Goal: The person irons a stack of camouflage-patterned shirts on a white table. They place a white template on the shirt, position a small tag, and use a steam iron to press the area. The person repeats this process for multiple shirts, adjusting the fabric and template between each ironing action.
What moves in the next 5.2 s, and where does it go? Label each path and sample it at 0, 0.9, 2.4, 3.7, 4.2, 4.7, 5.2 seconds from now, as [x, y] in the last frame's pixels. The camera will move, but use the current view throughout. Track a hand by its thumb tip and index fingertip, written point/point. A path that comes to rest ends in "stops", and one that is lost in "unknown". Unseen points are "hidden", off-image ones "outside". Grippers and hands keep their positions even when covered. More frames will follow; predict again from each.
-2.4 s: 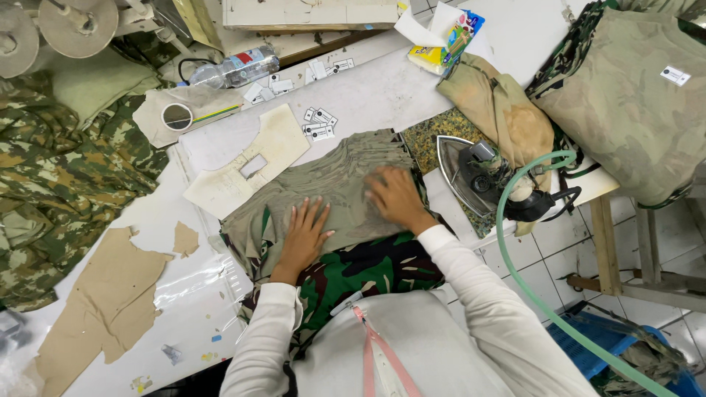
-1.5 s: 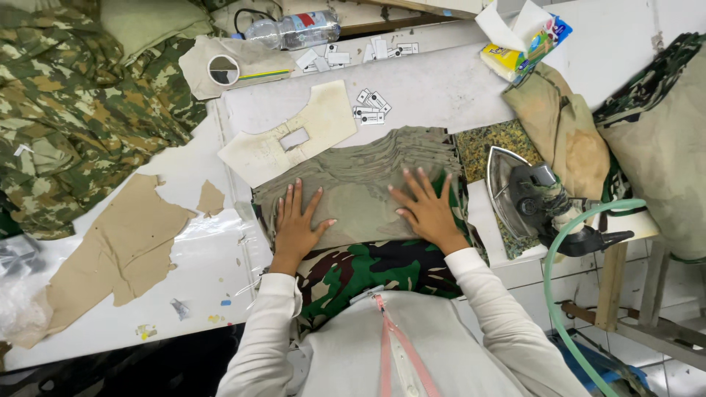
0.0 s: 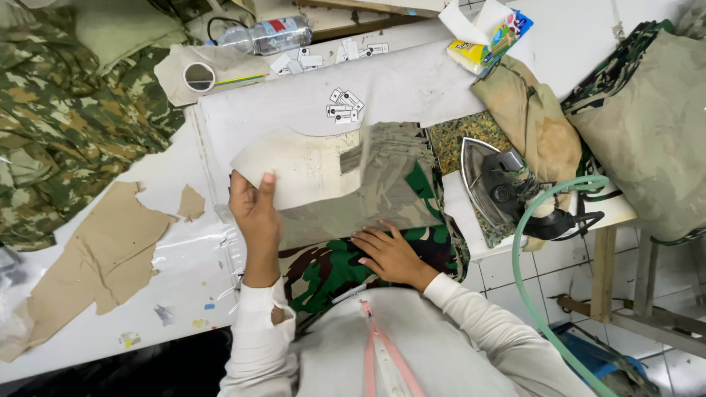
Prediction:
white neckline template with rectangular window: [331, 165] [352, 207] [354, 201] stops
left hand: [269, 171]/[258, 153] [296, 206]/[279, 199] [331, 223]/[320, 185] [331, 212]/[324, 184] [333, 214]/[323, 185] [333, 214]/[324, 185] [333, 218]/[333, 190]
right hand: [357, 259]/[351, 241] [445, 184]/[447, 184] [380, 190]/[387, 171] [380, 189]/[388, 171] [379, 185]/[387, 169] [380, 183]/[387, 167] [353, 133]/[350, 114]

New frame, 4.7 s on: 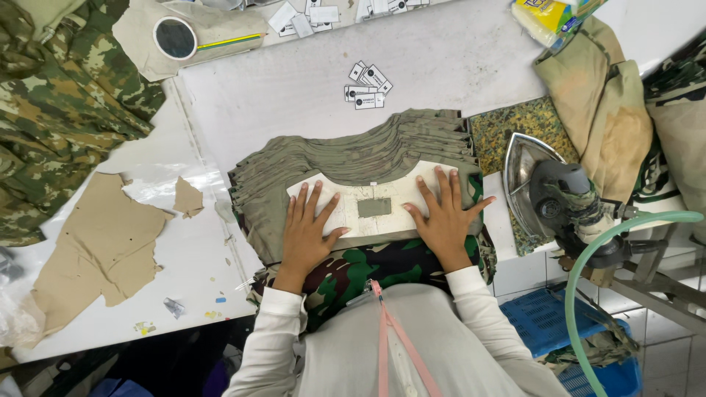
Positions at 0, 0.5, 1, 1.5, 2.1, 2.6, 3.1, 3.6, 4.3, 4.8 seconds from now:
small white printed tag: hidden hidden hidden hidden [371, 104] [365, 102] [396, 150] [378, 212] [371, 220] [372, 216]
left hand: [350, 230]/[340, 195] [351, 237]/[351, 203] [351, 236]/[350, 203] [349, 236]/[348, 202] [348, 235]/[347, 201] [349, 237]/[348, 202] [348, 235]/[349, 202] [350, 238]/[356, 210] [349, 238]/[358, 212] [351, 238]/[361, 214]
right hand: [408, 199]/[416, 178] [375, 125]/[372, 101] [348, 107]/[352, 94] [350, 112]/[338, 99] [357, 129]/[362, 110] [350, 126]/[352, 114] [398, 142]/[396, 135] [384, 200]/[384, 195] [377, 211]/[381, 210] [377, 205]/[391, 199]

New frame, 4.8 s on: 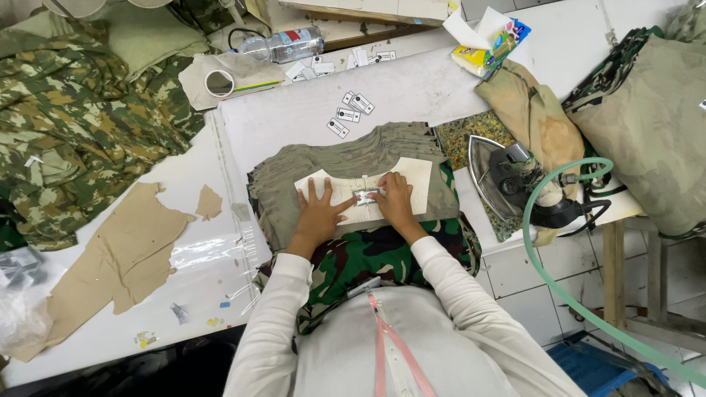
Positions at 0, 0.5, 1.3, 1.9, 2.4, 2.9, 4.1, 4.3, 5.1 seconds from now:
white neckline template with rectangular window: [365, 200] [365, 200] [365, 200] [365, 200] [365, 200] [372, 195] [271, 149] stops
steam iron with green hose: [512, 179] [512, 179] [508, 177] [403, 191] [393, 192] [425, 187] [511, 169] stops
left hand: [348, 217]/[356, 198] [348, 216]/[356, 196] [348, 218]/[358, 198] [349, 218]/[358, 197] [349, 218]/[354, 195] [323, 207]/[289, 188] [334, 296]/[352, 281] [326, 304]/[339, 293] [334, 292]/[331, 291]
right hand: [369, 197]/[381, 188] [369, 199]/[382, 188] [507, 174]/[520, 150] [392, 196]/[396, 171] [376, 185]/[388, 171] [410, 175]/[427, 167] [472, 193]/[479, 168] [432, 281]/[430, 270] [441, 284]/[450, 282]

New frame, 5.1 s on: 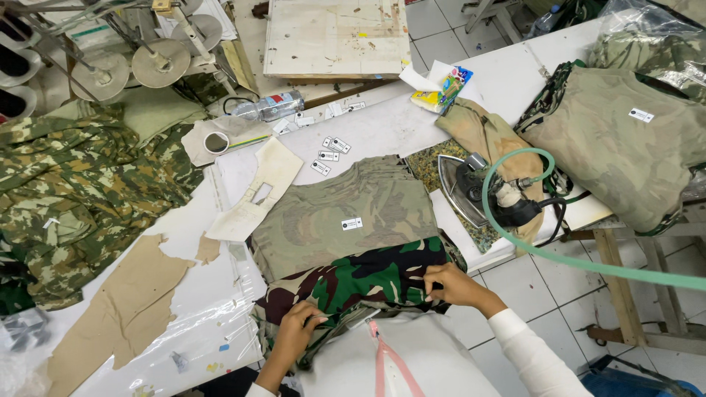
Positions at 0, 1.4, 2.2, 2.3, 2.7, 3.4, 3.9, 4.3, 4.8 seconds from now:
white neckline template with rectangular window: [261, 194] [261, 194] [261, 194] [261, 194] [249, 201] [319, 196] [333, 229] stops
camouflage shirt panel: [359, 278] [351, 219] [337, 224] stops
left hand: [325, 319]/[322, 318] [349, 218]/[351, 197] [303, 233]/[298, 215] [294, 229]/[284, 210] [232, 226]/[210, 240] [268, 219]/[256, 213] [315, 245]/[296, 220] stops
right hand: [426, 299]/[433, 295] [372, 195]/[365, 185] [375, 205]/[373, 185] [375, 205]/[374, 184] [374, 205]/[378, 182] [377, 202]/[383, 180] [366, 217]/[364, 195] stops

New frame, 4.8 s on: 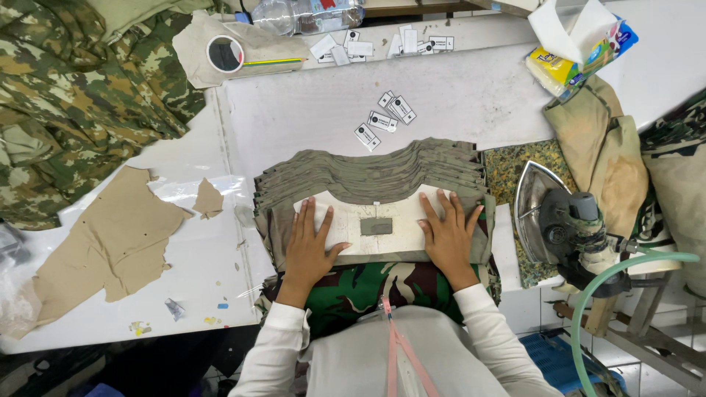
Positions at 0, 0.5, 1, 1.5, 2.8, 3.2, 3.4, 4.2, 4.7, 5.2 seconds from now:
small white printed tag: [366, 137] [366, 137] [366, 137] [366, 137] [366, 137] [366, 137] [366, 137] [366, 133] [376, 225] [378, 229]
left hand: [350, 244]/[331, 207] [350, 242]/[332, 204] [308, 216]/[293, 189] [348, 244]/[337, 205] [345, 238]/[335, 204] [345, 240]/[336, 204] [346, 240]/[337, 205] [355, 246]/[348, 211] [358, 250]/[360, 218] [359, 253]/[367, 226]
right hand: [418, 220]/[421, 195] [411, 223]/[418, 196] [413, 222]/[418, 197] [413, 222]/[417, 198] [412, 221]/[417, 197] [412, 223]/[418, 198] [412, 224]/[418, 199] [366, 144]/[380, 136] [385, 224]/[384, 221] [388, 228]/[398, 215]

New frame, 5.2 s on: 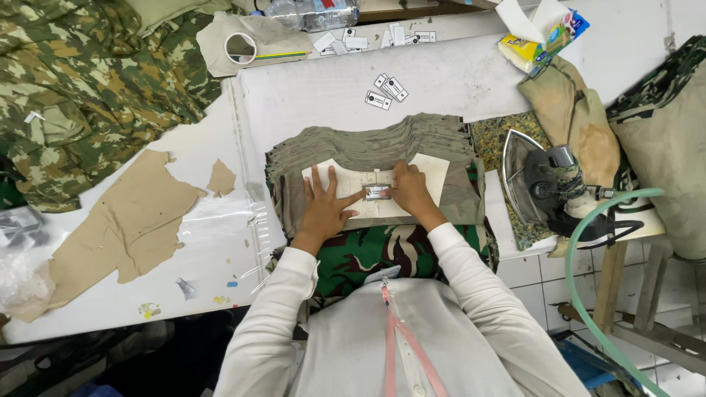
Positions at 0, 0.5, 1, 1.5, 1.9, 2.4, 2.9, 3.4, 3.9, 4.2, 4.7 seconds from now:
white neckline template with rectangular window: [376, 194] [376, 194] [376, 194] [376, 194] [350, 195] [326, 175] [286, 112] stops
steam iron with green hose: [550, 183] [550, 183] [477, 182] [410, 189] [384, 177] [435, 189] [465, 176] [549, 180] stops
left hand: [360, 214]/[367, 190] [358, 213]/[365, 190] [360, 215]/[366, 190] [361, 214]/[366, 189] [333, 194]/[306, 174] [275, 208]/[222, 195] [256, 155]/[234, 160] [336, 294]/[348, 283] [327, 277]/[332, 276] [326, 292]/[335, 289] [374, 298]/[378, 279]
right hand: [386, 194]/[394, 179] [525, 165]/[565, 136] [484, 191]/[500, 161] [399, 192]/[407, 168] [366, 168]/[380, 154] [430, 191]/[446, 173] [456, 165]/[476, 155] [484, 231]/[502, 212] [463, 265]/[455, 263] [463, 271]/[455, 266] [462, 278]/[459, 276]

